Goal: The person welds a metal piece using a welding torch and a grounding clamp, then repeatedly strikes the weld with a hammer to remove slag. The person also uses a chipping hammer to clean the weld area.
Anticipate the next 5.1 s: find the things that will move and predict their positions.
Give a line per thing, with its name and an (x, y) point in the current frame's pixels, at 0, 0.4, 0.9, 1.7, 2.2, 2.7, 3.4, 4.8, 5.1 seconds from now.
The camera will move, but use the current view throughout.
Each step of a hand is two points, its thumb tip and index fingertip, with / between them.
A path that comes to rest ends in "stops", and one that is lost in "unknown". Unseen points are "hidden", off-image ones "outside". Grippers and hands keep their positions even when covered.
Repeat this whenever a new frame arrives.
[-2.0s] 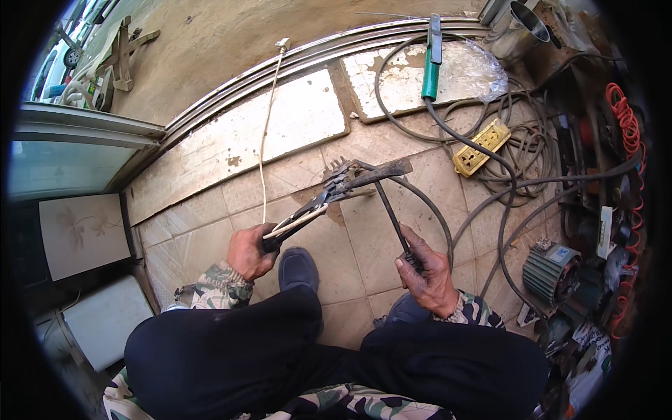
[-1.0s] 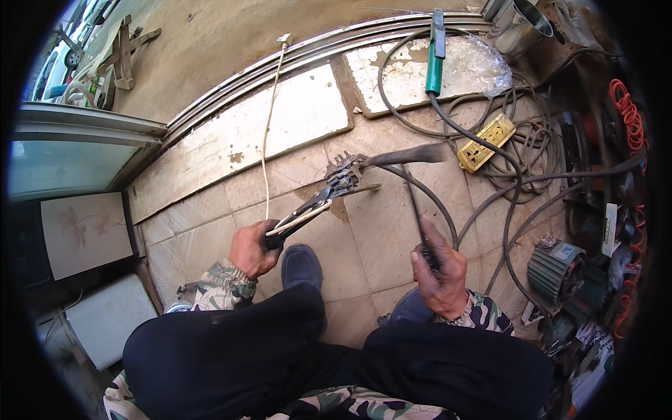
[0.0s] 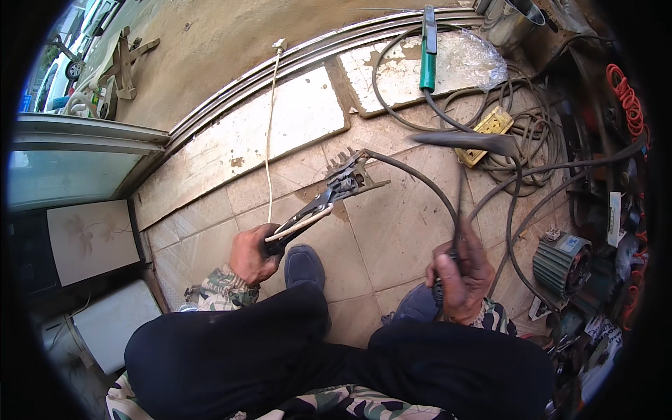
chipping hammer with spring handle: (459, 197) (491, 197) (401, 212) (400, 221) (396, 218) (401, 218) (480, 204) (393, 216) (430, 207)
right hand: (437, 259)/(451, 215) (444, 255)/(459, 212) (416, 270)/(418, 228) (423, 267)/(426, 228) (407, 272)/(414, 231) (414, 271)/(418, 230) (426, 262)/(439, 221) (403, 269)/(407, 227) (421, 261)/(433, 220)

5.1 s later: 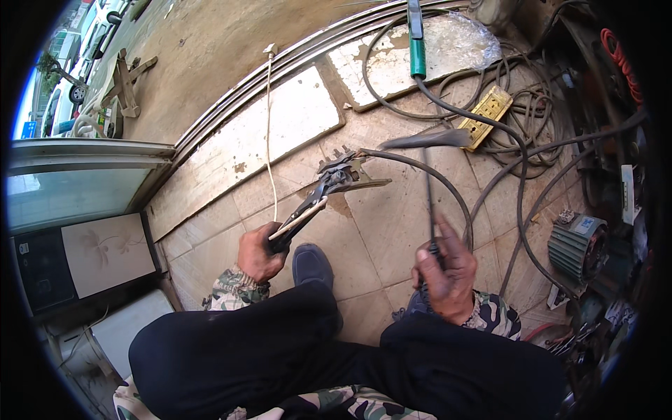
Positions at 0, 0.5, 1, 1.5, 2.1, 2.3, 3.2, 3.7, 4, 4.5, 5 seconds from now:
black plier-like tool with white loop: (299, 216) (302, 217) (302, 217) (282, 228) (262, 231) (264, 231) (277, 229) (297, 224) (298, 230) (274, 218) (277, 220)
chipping hammer with spring handle: (429, 195) (477, 190) (393, 204) (414, 203) (394, 213) (395, 211) (394, 209) (388, 210) (389, 198) (417, 198) (389, 192)
metal grounding clamp: (352, 171) (353, 172) (352, 171) (351, 185) (343, 204) (344, 204) (350, 193) (348, 177) (352, 182) (352, 195) (356, 189)
left hand: (288, 240)/(283, 233) (288, 240)/(284, 232) (289, 240)/(285, 234) (283, 254)/(279, 241) (266, 265)/(264, 252) (268, 264)/(266, 252) (278, 259)/(274, 248) (286, 250)/(283, 236) (288, 253)/(285, 239) (271, 252)/(269, 242) (277, 251)/(274, 240)
right hand: (423, 253)/(434, 209) (448, 240)/(465, 203) (403, 261)/(404, 220) (418, 260)/(419, 214) (409, 274)/(405, 224) (410, 273)/(406, 222) (409, 269)/(406, 221) (416, 259)/(405, 217) (425, 246)/(410, 208) (424, 260)/(424, 210) (410, 255)/(404, 208)

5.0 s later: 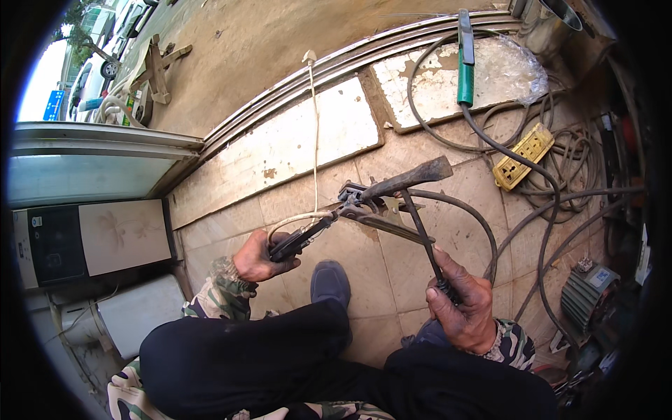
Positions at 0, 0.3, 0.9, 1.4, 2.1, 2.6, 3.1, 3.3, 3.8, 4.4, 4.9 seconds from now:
black plier-like tool with white loop: (302, 235) (318, 228) (332, 235) (331, 238) (335, 242) (328, 269) (322, 279) (315, 274) (284, 249) (324, 248) (285, 242)
chipping hammer with spring handle: (421, 230) (424, 230) (429, 241) (428, 240) (427, 274) (397, 273) stops
metal grounding clamp: (386, 214) (386, 202) (390, 202) (386, 204) (381, 207) (364, 231) (373, 231) (371, 235) (445, 253) (480, 306) (495, 311)
left hand: (299, 266)/(297, 254) (310, 259)/(306, 247) (320, 264)/(314, 244) (323, 271)/(316, 246) (321, 272)/(315, 252) (305, 294)/(308, 273) (305, 301)/(304, 276) (296, 295)/(297, 278) (282, 274)/(280, 258) (306, 280)/(306, 259) (284, 268)/(279, 251)
right hand: (432, 295)/(434, 248) (431, 284)/(434, 243) (429, 289)/(434, 251) (429, 289)/(437, 252) (426, 308)/(429, 295) (410, 247)/(407, 189) (405, 236)/(402, 189) (409, 237)/(408, 200) (472, 272)/(486, 244) (476, 309)/(496, 287) (404, 308)/(421, 300)

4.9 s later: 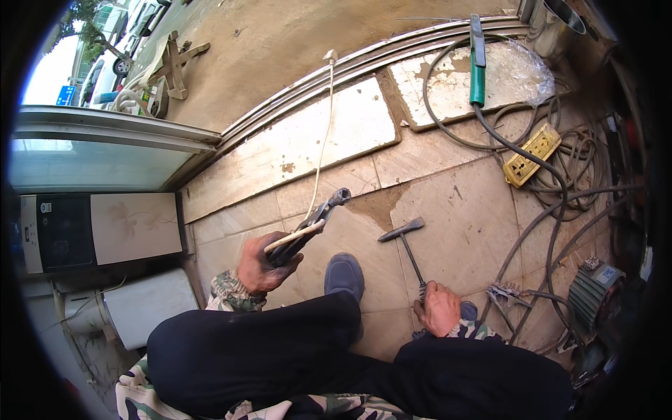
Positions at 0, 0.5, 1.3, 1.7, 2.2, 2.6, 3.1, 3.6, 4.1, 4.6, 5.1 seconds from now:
black plier-like tool with white loop: (302, 233) (326, 228) (333, 228) (332, 228) (326, 234) (328, 233) (329, 233) (330, 233) (276, 232) (314, 225) (325, 237)
chipping hammer with spring handle: (413, 262) (468, 225) (435, 229) (441, 232) (446, 233) (439, 235) (445, 229) (443, 229) (451, 243) (453, 275) (457, 270)
left hand: (300, 259)/(296, 242) (316, 253)/(311, 240) (320, 254)/(317, 237) (320, 255)/(316, 238) (315, 261)/(312, 241) (315, 260)/(313, 243) (316, 260)/(314, 243) (317, 259)/(313, 241) (273, 266)/(277, 252) (295, 262)/(303, 249) (295, 265)/(307, 260)
right hand: (415, 304)/(432, 295) (458, 290)/(472, 263) (446, 286)/(458, 261) (466, 272)/(476, 257) (447, 288)/(460, 272) (442, 289)/(456, 272) (439, 291)/(454, 274) (443, 288)/(456, 269) (447, 291)/(456, 279) (445, 317)/(451, 313) (446, 315)/(452, 311)

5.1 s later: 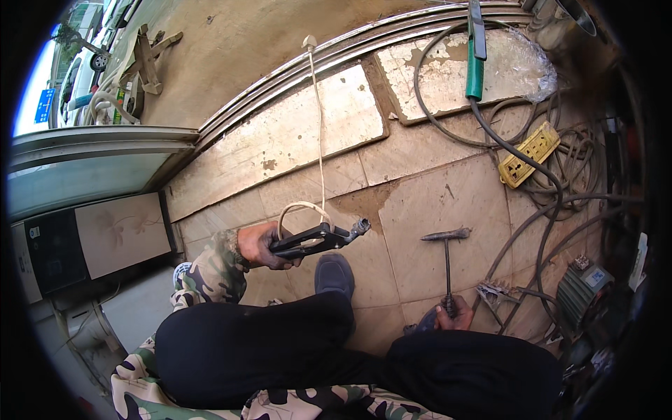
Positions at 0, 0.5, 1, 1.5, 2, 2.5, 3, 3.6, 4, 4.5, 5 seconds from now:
black plier-like tool with white loop: (313, 239) (313, 249) (321, 248) (325, 257) (329, 246) (331, 245) (329, 247) (305, 239) (305, 234) (309, 236) (315, 236)
left hand: (284, 270)/(295, 264) (285, 274)/(297, 272) (291, 273)/(303, 272) (302, 276)/(310, 265) (305, 268)/(311, 253) (307, 268)/(313, 251) (307, 269)/(313, 253) (292, 265)/(299, 254) (289, 265)/(294, 258) (292, 267)/(298, 260) (298, 267)/(302, 259)

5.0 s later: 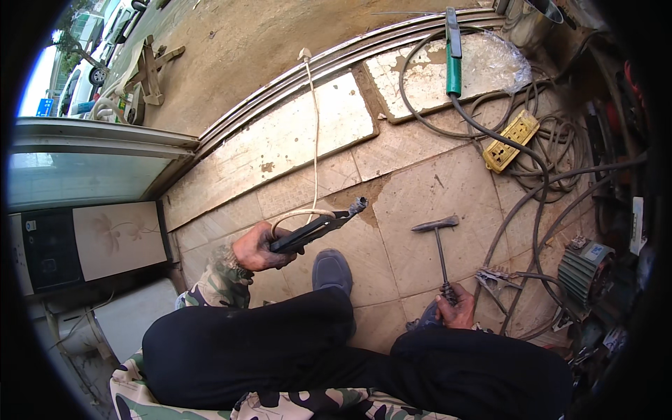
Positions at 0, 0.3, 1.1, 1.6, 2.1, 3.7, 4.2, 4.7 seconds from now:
black plier-like tool with white loop: (312, 229) (319, 228) (345, 243) (348, 238) (337, 231) (337, 256) stops
chipping hammer with spring handle: (441, 256) (436, 256) (417, 249) stops
metal grounding clamp: (494, 280) (494, 280) (494, 280) (495, 280) (472, 257) (413, 235) stops
left hand: (296, 260)/(300, 253) (301, 260)/(305, 254) (318, 267)/(315, 260) (325, 265)/(324, 257) (315, 261)/(312, 252) (314, 272)/(320, 262) stops
right hand: (437, 297)/(439, 295) (434, 295)/(436, 293) (483, 303)/(508, 273) (500, 304)/(517, 278) (465, 277)/(482, 258) (425, 248)/(443, 229) stops

